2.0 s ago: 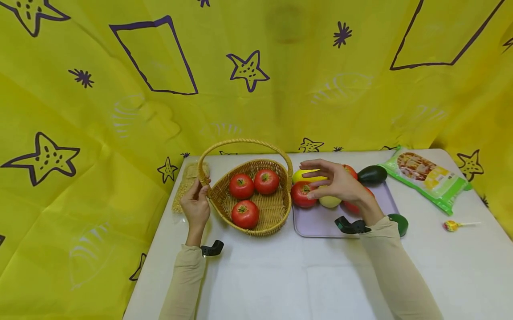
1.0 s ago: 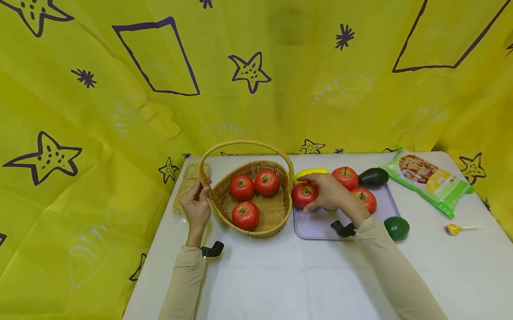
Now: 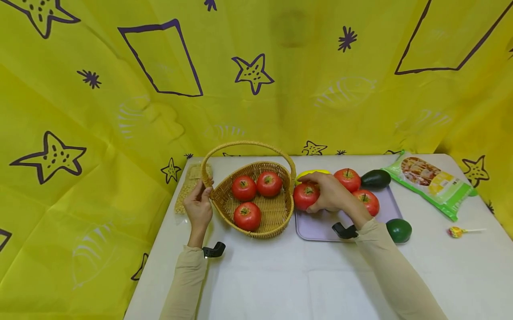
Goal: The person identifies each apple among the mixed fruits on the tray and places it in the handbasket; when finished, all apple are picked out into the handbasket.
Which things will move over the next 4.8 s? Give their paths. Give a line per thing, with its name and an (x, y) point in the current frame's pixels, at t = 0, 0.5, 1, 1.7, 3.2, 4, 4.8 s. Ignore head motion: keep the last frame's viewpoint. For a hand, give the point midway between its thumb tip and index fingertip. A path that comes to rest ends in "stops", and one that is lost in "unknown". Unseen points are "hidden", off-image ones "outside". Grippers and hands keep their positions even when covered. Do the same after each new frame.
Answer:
red apple: (306, 196) (309, 192) (315, 186) (298, 203) (274, 207) (272, 210) (271, 212)
right hand: (307, 195) (311, 192) (317, 186) (303, 202) (276, 208) (272, 211) (271, 213)

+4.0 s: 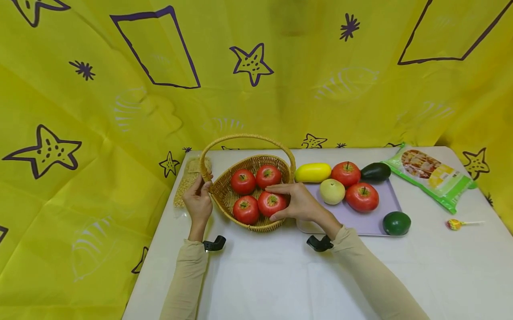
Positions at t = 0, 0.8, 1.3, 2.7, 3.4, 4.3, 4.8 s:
right hand: (271, 205) (270, 206) (269, 208) (319, 188) (363, 192) (365, 197) (364, 197)

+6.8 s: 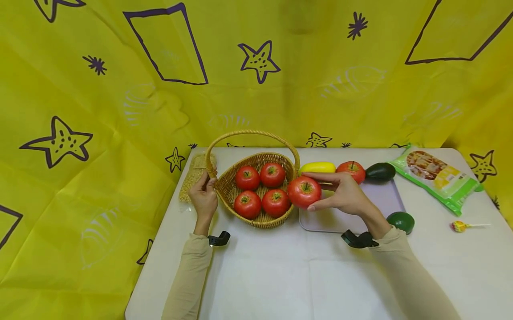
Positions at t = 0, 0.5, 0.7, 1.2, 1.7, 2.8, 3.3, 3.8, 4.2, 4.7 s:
red apple: (304, 192) (276, 192) (267, 189) (254, 182) (245, 181) (234, 182) (230, 185) stops
right hand: (311, 191) (282, 190) (272, 187) (258, 182) (248, 179) (236, 179) (232, 183) (236, 185) (235, 185) (257, 189)

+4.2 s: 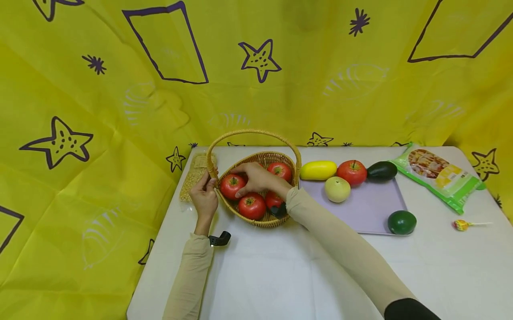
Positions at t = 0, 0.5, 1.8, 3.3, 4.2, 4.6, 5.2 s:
red apple: (352, 172) (352, 172) (352, 172) (353, 167) (338, 173) (315, 187) (284, 189)
right hand: (236, 184) (258, 189) (354, 162) (356, 167) (343, 172) (320, 186) (288, 190)

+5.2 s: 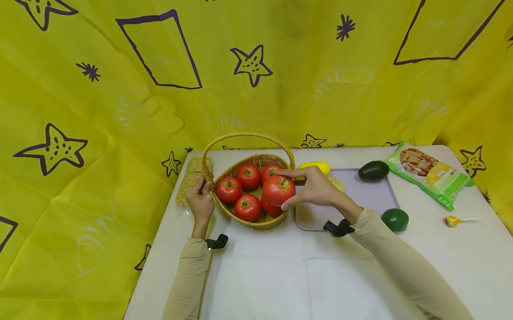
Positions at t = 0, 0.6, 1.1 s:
red apple: (278, 190) (263, 183) (257, 182)
right hand: (282, 191) (265, 183) (258, 181)

